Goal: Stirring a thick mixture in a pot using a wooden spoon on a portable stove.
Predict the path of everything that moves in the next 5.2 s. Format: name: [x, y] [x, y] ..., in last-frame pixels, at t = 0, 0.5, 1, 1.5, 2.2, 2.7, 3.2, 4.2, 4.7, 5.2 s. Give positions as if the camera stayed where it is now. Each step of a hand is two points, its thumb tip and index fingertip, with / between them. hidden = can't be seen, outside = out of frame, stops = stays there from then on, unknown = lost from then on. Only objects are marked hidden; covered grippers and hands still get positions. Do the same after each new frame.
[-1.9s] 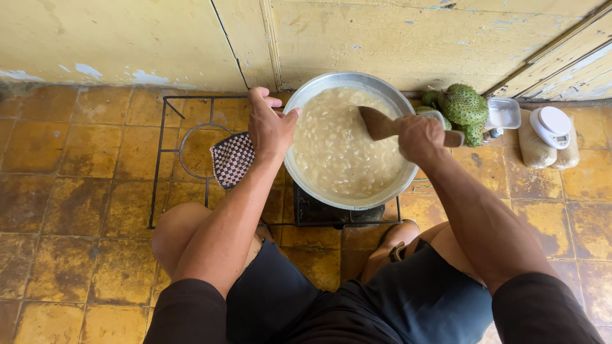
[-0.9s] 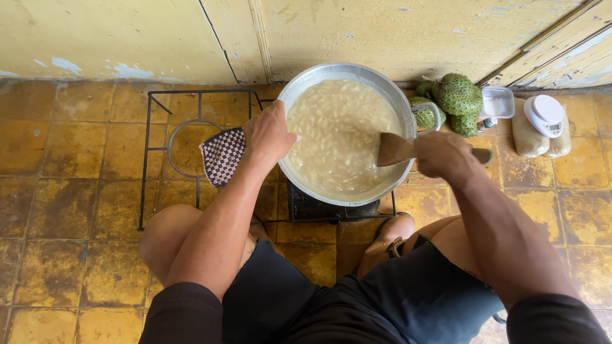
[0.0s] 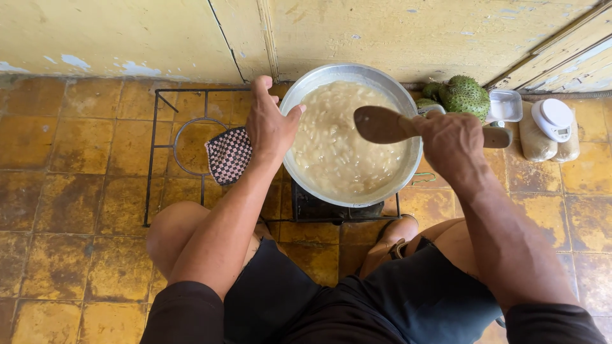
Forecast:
wooden spoon: [419, 128] [386, 138] [421, 122] [388, 135] [385, 127] [426, 120] [383, 134] [386, 134] [424, 142] [403, 144]
left hand: [299, 108]/[268, 81] [295, 99]/[252, 92] [283, 100]/[244, 100] [281, 103]/[245, 107] [279, 103]/[247, 111] [278, 102]/[248, 112] [277, 101]/[248, 111] [275, 102]/[248, 113] [287, 107]/[248, 102] [285, 110]/[262, 69]
right hand: [436, 129]/[422, 136] [395, 143]/[392, 145] [436, 123]/[426, 130] [401, 146]/[391, 140] [394, 138]/[388, 133] [444, 132]/[436, 130] [396, 150]/[390, 144] [401, 143]/[395, 142] [436, 153]/[432, 155] [412, 144]/[408, 154]

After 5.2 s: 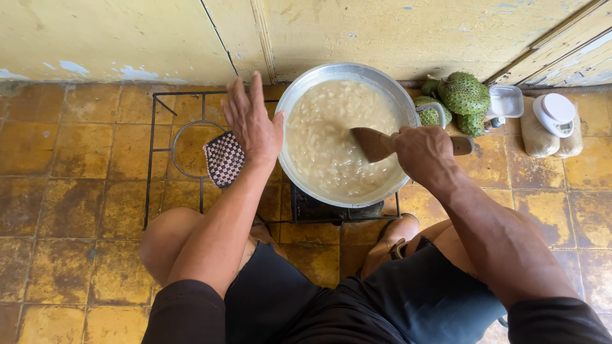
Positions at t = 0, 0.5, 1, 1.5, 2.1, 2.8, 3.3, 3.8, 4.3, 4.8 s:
wooden spoon: [400, 144] [402, 143] [411, 121] [389, 132] [414, 136] [436, 143] [381, 144] [407, 116] [377, 124] [419, 110]
left hand: [279, 113]/[254, 73] [260, 88]/[241, 104] [274, 105]/[242, 94] [277, 105]/[245, 97] [271, 105]/[238, 112] [268, 103]/[238, 113] [267, 106]/[242, 117] [269, 114]/[247, 125] [264, 114]/[244, 126] [263, 112]/[247, 126]
right hand: [409, 144]/[405, 154] [417, 144]/[412, 154] [422, 122]/[419, 131] [403, 138]/[399, 143] [419, 149]/[417, 146] [443, 151]/[436, 148] [382, 159]/[381, 155] [415, 118]/[409, 123] [383, 136]/[378, 131] [427, 119]/[423, 117]

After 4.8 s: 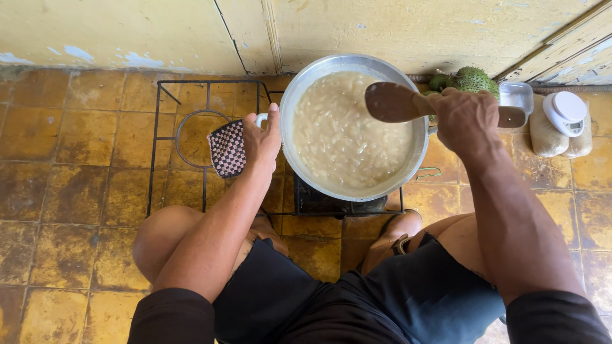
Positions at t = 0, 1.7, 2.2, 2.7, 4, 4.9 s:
wooden spoon: [430, 107] [420, 120] [409, 138] [393, 125] [416, 104] [401, 126]
left hand: [272, 104]/[255, 118] [452, 340]/outside [263, 79]/[317, 105] [234, 85]/[252, 106] [275, 134]/[261, 112] [258, 136]/[266, 108]
right hand: [439, 117]/[435, 115] [430, 127]/[422, 133] [405, 148]/[403, 144] [402, 130]/[395, 135] [423, 111]/[412, 106] [408, 133]/[406, 130]

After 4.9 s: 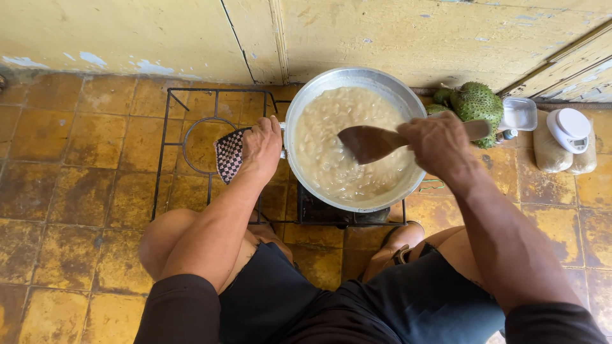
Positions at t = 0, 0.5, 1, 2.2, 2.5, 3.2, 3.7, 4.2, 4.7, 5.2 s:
wooden spoon: [404, 139] [431, 160] [387, 145] [388, 145] [430, 125] [393, 140] [449, 125] [410, 154] [400, 140] [423, 192]
right hand: [410, 146]/[408, 143] [437, 170]/[430, 171] [395, 149]/[388, 147] [394, 154]/[385, 149] [444, 127]/[427, 126] [390, 150]/[385, 142] [458, 125]/[446, 128] [409, 169]/[409, 168] [413, 151]/[408, 147] [429, 197]/[432, 202]

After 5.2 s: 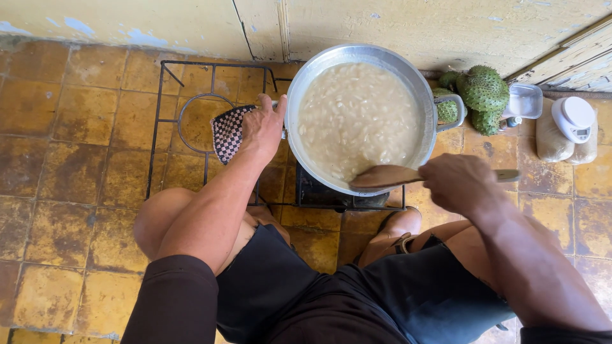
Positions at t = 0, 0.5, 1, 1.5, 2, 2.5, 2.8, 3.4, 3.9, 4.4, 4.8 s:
wooden spoon: [425, 176] [381, 133] [438, 129] [435, 165] [393, 125] [439, 142] [421, 173] [389, 122] [445, 164] [426, 130] [392, 115]
right hand: [431, 182]/[433, 187] [391, 142]/[392, 151] [446, 135]/[447, 146] [443, 172]/[442, 178] [404, 134]/[402, 141] [442, 144]/[436, 152] [429, 178]/[430, 186] [399, 132]/[399, 140] [442, 163]/[445, 176] [432, 141]/[431, 143] [400, 118]/[395, 123]

